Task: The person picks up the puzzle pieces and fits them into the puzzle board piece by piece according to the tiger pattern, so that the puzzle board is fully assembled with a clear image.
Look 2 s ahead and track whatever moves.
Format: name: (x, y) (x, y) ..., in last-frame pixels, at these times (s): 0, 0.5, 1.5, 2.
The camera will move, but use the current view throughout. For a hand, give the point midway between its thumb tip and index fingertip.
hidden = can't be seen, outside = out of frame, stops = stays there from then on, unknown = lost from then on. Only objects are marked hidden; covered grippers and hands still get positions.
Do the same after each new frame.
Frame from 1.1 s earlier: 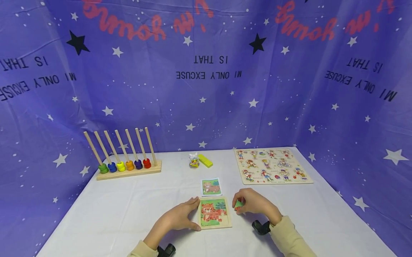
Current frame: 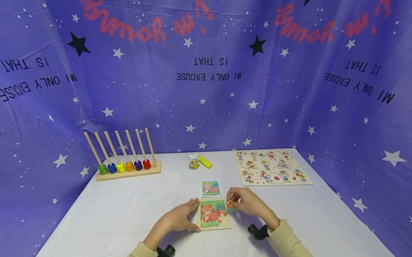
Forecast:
small green and red puzzle piece: (230, 205) (227, 212) (224, 218) hidden
right hand: (229, 205) (224, 208) (221, 218) unknown

